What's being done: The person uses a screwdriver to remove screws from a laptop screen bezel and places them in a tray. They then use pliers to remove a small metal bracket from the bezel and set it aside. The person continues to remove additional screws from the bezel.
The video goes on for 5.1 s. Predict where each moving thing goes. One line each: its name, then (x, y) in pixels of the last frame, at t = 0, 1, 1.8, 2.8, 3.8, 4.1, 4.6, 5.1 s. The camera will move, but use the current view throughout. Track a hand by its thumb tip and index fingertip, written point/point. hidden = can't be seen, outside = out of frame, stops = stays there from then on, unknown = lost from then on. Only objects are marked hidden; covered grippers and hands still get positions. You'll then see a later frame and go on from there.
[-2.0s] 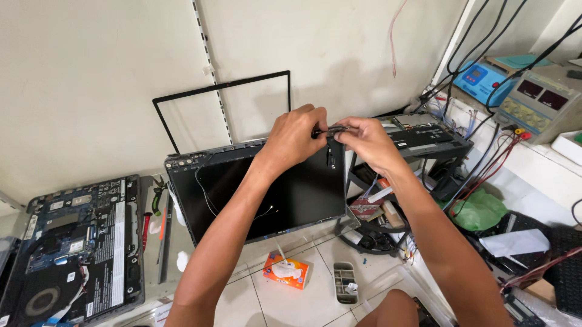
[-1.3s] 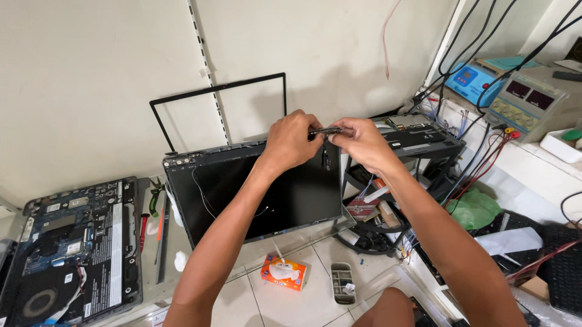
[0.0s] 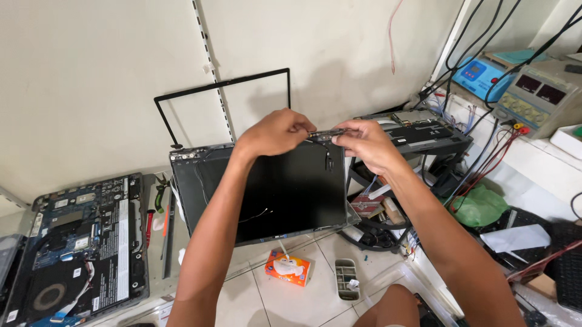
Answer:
black laptop screen assembly: (264, 192) (257, 188) (256, 189) (256, 188) (258, 216) (274, 238) (284, 240) (279, 229)
left hand: (305, 133)/(311, 133) (304, 133)/(307, 131) (307, 134)/(308, 132) (315, 129)/(317, 127) (307, 127)/(308, 127) (310, 157)/(309, 157) (306, 174)/(305, 174) (303, 172)/(302, 173)
right hand: (337, 141)/(332, 132) (332, 137)/(328, 126) (324, 137)/(323, 126) (333, 135)/(329, 121) (332, 130)/(327, 130) (330, 153)/(327, 156) (324, 170)/(324, 168) (319, 171)/(321, 168)

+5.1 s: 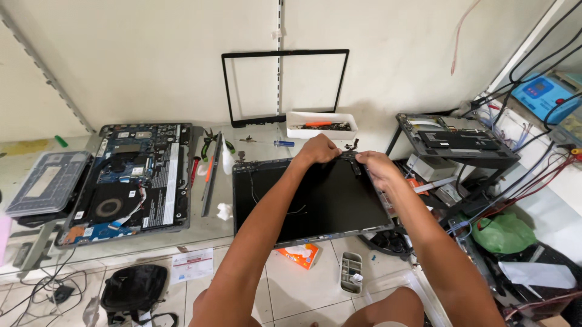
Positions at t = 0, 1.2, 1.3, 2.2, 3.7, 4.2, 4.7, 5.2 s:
blue-handled screwdriver: (277, 143) (277, 143) (277, 143) hidden (360, 168) (371, 166) (396, 156) (419, 154)
left hand: (341, 152)/(338, 153) (329, 151)/(325, 152) (330, 151)/(324, 149) (264, 118)/(264, 117) (314, 126)/(317, 125) (319, 133)/(319, 130) (329, 131)/(330, 131) (336, 135)/(339, 134)
right hand: (354, 156)/(356, 154) (351, 148)/(352, 149) (351, 132)/(353, 133) (300, 133)/(300, 130) (365, 171)/(361, 168) (376, 174)/(374, 166) (411, 162)/(408, 155) (436, 152)/(433, 151)

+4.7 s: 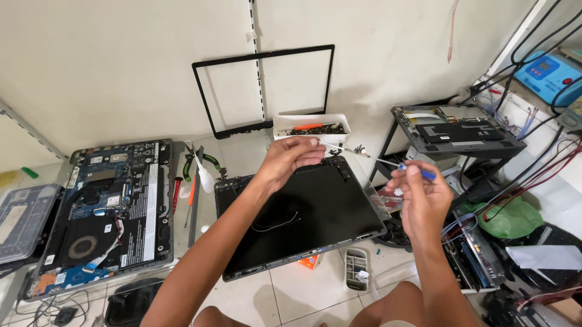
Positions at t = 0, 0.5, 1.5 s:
blue-handled screwdriver: (393, 164) (418, 159) (385, 138)
left hand: (317, 141)/(319, 140) (326, 144)/(329, 141) (318, 164)/(324, 166)
right hand: (410, 171)/(406, 164) (437, 157)/(434, 155) (391, 129)/(390, 130)

